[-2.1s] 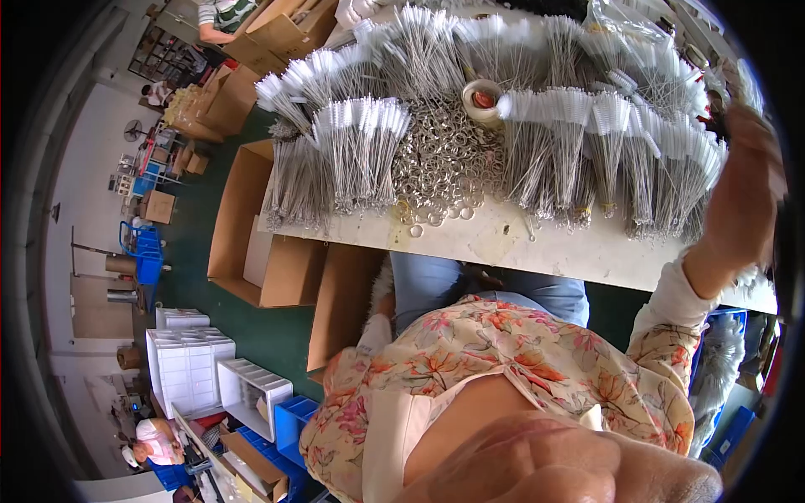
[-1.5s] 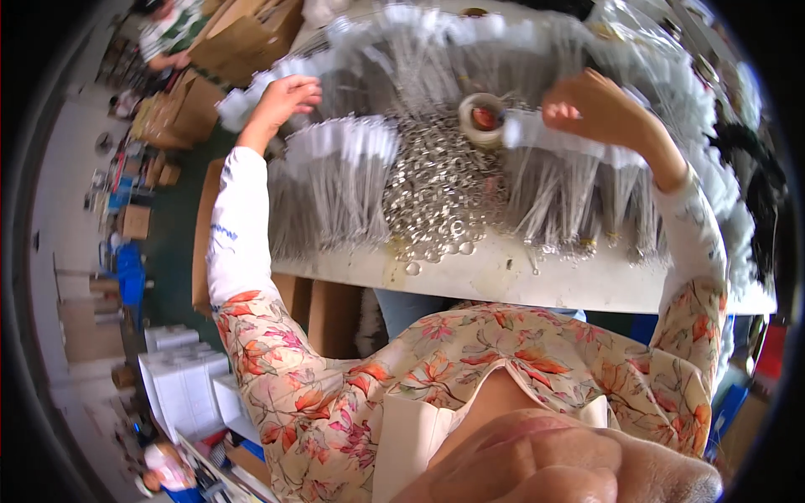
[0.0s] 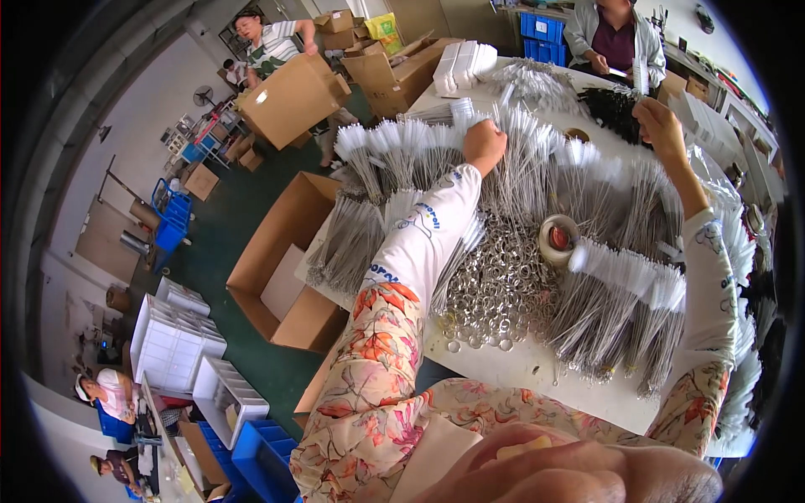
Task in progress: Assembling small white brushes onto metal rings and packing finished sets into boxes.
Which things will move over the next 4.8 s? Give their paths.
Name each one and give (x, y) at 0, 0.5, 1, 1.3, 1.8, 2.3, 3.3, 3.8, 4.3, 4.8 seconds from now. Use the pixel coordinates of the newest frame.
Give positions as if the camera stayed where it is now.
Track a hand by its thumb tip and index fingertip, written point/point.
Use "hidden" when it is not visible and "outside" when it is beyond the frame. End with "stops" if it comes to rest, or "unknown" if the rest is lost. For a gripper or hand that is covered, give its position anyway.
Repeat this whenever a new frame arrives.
bunch of white wire brushes: (464, 116) (486, 73) (444, 145) (455, 230) (463, 234) (451, 236) (617, 299) (521, 367) (523, 394) (524, 415)
left hand: (500, 133)/(495, 134) (494, 87)/(490, 91) (462, 198)/(472, 183) (456, 268)/(468, 267) (456, 267)/(471, 265) (442, 272)/(455, 273) (585, 343)/(600, 323) (572, 364)/(575, 360) (557, 401)/(568, 394) (521, 413)/(524, 405)
right hand: (637, 106)/(636, 109) (656, 178)/(659, 179) (647, 195)/(654, 199) (644, 197)/(652, 202) (699, 135)/(697, 146) (727, 245)/(735, 258) (600, 335)/(596, 323) (624, 371)/(613, 359) (618, 389)/(614, 394) (528, 414)/(520, 423)

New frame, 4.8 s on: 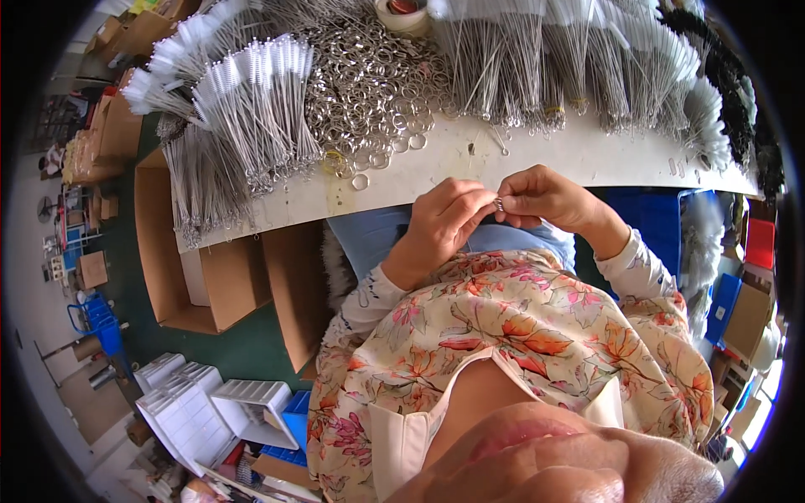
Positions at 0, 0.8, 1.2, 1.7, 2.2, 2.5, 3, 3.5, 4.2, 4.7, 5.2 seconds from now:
bunch of white wire brushes: (499, 206) (602, 182) (560, 146) (552, 131) (555, 115) (435, 120) (424, 127) (414, 150) (408, 148) (532, 158) (534, 152)
metal ring: hidden hidden hidden (442, 112) (429, 121) (439, 106) (426, 119) (415, 143) (403, 131) (443, 172) (444, 170)
left hand: (494, 206)/(491, 192) (413, 92)/(410, 88) (387, 72)/(382, 75) (435, 106)/(434, 90) (428, 133)/(425, 96) (428, 119)/(423, 86) (409, 132)/(414, 98) (411, 152)/(413, 119) (393, 134)/(398, 105) (193, 172)/(193, 172) (207, 174)/(209, 176)
right hand: (503, 201)/(501, 218) (543, 160)/(539, 158) (469, 122)/(463, 114) (459, 145)/(457, 135) (458, 150)/(451, 139) (458, 104)/(446, 110) (447, 116)/(440, 128) (436, 143)/(428, 146) (430, 139)/(422, 141) (466, 173)/(456, 165) (466, 164)/(464, 156)

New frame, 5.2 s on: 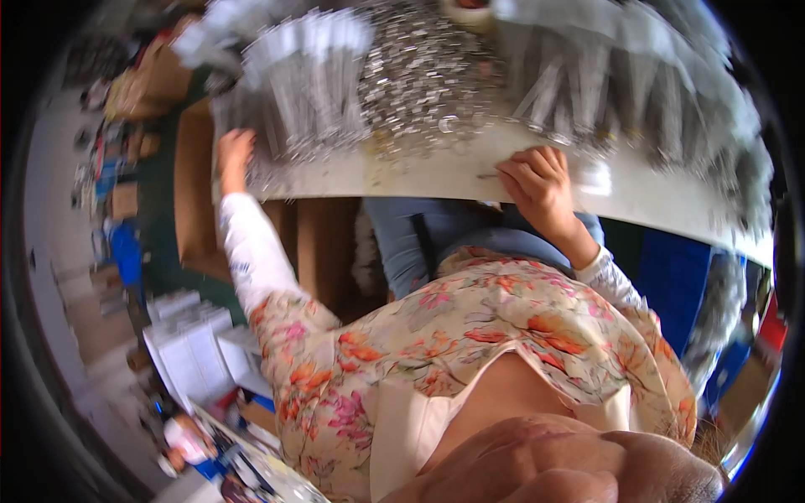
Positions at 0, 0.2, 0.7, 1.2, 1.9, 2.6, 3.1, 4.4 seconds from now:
few thin white wire brushes: hidden hidden hidden (261, 25) (457, 25) (377, 64) (484, 25) (566, 242)
few small white wire brushes: hidden hidden hidden (664, 56) (674, 80) (678, 97) (681, 117) hidden
left hand: (252, 132)/(254, 134) (227, 126)/(229, 126) (319, 65)/(306, 67) (269, 55)/(271, 57) (462, 71)/(485, 72) (388, 98)/(411, 97) (531, 101)/(540, 86) (547, 235)/(546, 215)
right hand: (508, 174)/(507, 167) (554, 102)/(553, 95) (532, 24)/(547, 27) (661, 86)/(649, 79) (684, 98)/(688, 97) unknown

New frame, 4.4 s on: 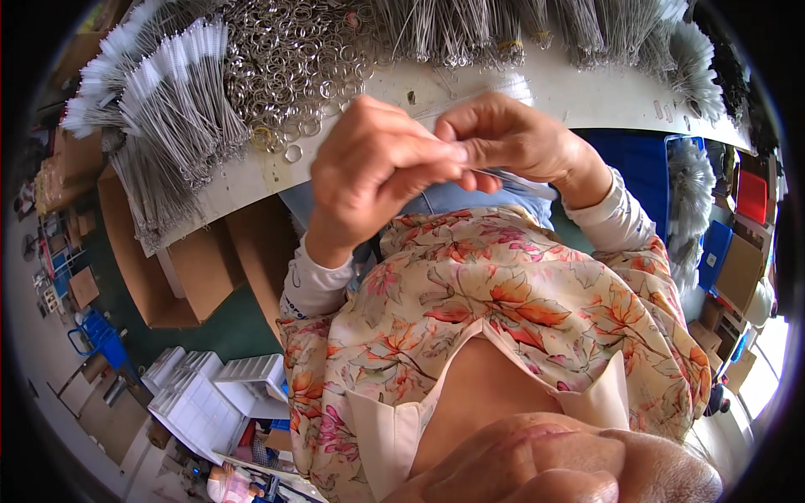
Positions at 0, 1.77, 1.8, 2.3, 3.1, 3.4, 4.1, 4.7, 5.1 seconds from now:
bunch of white wire brushes: (503, 89) (503, 89) (503, 89) (419, 198) (360, 214) (358, 172) (362, 81) (350, 83) (347, 83)
metal ring: hidden hidden hidden (433, 228) (308, 274) (317, 203) (237, 19) (223, 12) (254, 2)
few thin white wire brushes: (484, 171) (383, 183) (390, 177) (451, 193) (356, 245) (352, 203) hidden hidden hidden
left hand: (457, 170)/(446, 147) (340, 202)/(340, 189) (346, 205)/(346, 192) (429, 230)/(423, 217) (312, 261)/(285, 228) (319, 202)/(302, 160) (261, 55)/(241, 4) (237, 51)/outside (261, 42)/outside
right hand: (447, 155)/(439, 172) (393, 189)/(391, 190) (398, 176)/(395, 180) (460, 189)/(449, 188) (378, 242)/(370, 234) (374, 204)/(371, 191) (295, 23)/(275, 25) (293, 14)/(282, 36) (300, 19)/(294, 32)

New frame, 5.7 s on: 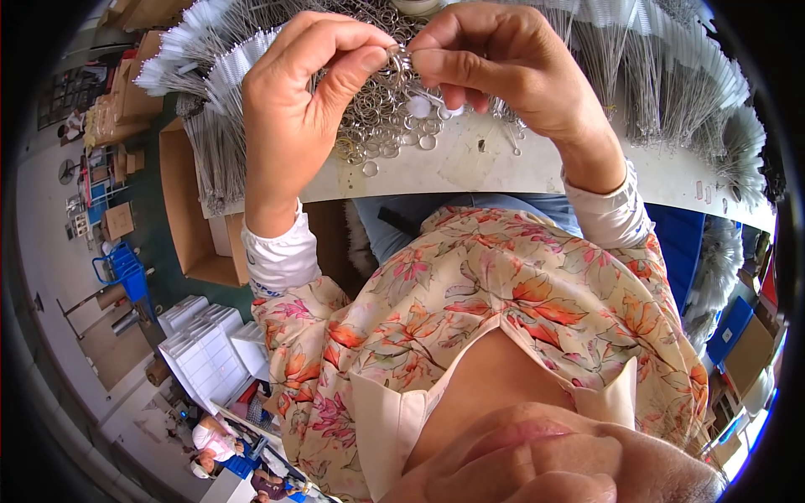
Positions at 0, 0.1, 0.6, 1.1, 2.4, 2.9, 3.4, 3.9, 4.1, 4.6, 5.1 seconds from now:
bunch of white wire brushes: (421, 96) (409, 102) (407, 134) (316, 240) (359, 305) hidden hidden hidden hidden hidden hidden
metal ring: (395, 58) (385, 47) (359, 73) (272, 196) hidden hidden hidden hidden hidden hidden hidden
bunch of white wire brushes: hidden hidden hidden hidden hidden hidden hidden (150, 19) outside outside outside
left hand: (376, 47)/(377, 30) (362, 39)/(373, 34) (348, 74)/(374, 58) (242, 195)/(263, 179) (389, 277)/(390, 275) (181, 244)/(178, 235) (219, 21)/(210, 27) (174, 28)/(177, 31) outside outside outside
right hand: (422, 56)/(418, 64) (420, 61)/(417, 69) (400, 81)/(396, 85) (331, 189)/(318, 167) (409, 234)/(406, 230) (396, 197)/(390, 190) outside outside outside unknown

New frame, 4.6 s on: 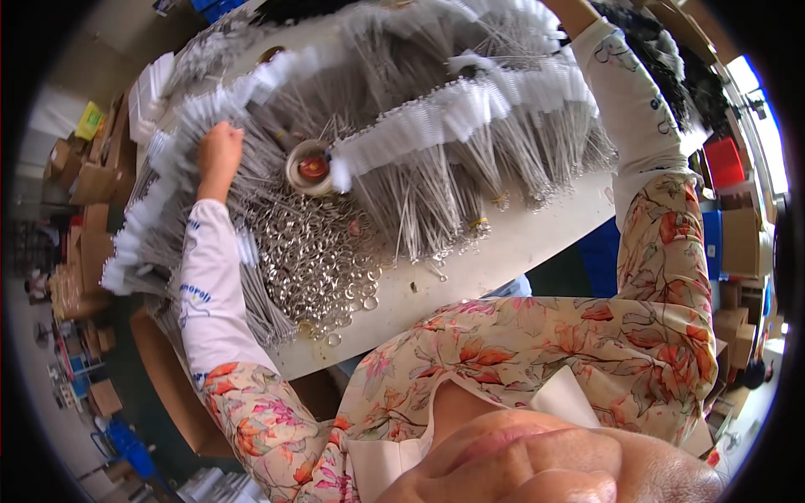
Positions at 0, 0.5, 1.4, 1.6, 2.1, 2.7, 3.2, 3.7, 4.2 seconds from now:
bunch of white wire brushes: (216, 111) (137, 164) (373, 354) (394, 340) (388, 342) (512, 252) (350, 304) (427, 283) (347, 313)
metal ring: hidden hidden hidden hidden hidden hidden (335, 288) (338, 325) (339, 308)
left hand: (239, 129)/(230, 131) (146, 175)/(152, 165) (357, 303)/(343, 300) (372, 309)/(374, 302) (399, 364)/(379, 327) (301, 246)/(293, 254) (332, 293)/(333, 287) (340, 328)/(329, 309) (340, 315)/(327, 301)
right hand: outside outside (351, 250)/(333, 269) (360, 250)/(339, 263) (390, 340)/(388, 341) (448, 266)/(450, 263) (357, 310)/(351, 301) (368, 337)/(356, 337) (350, 312)/(349, 311)

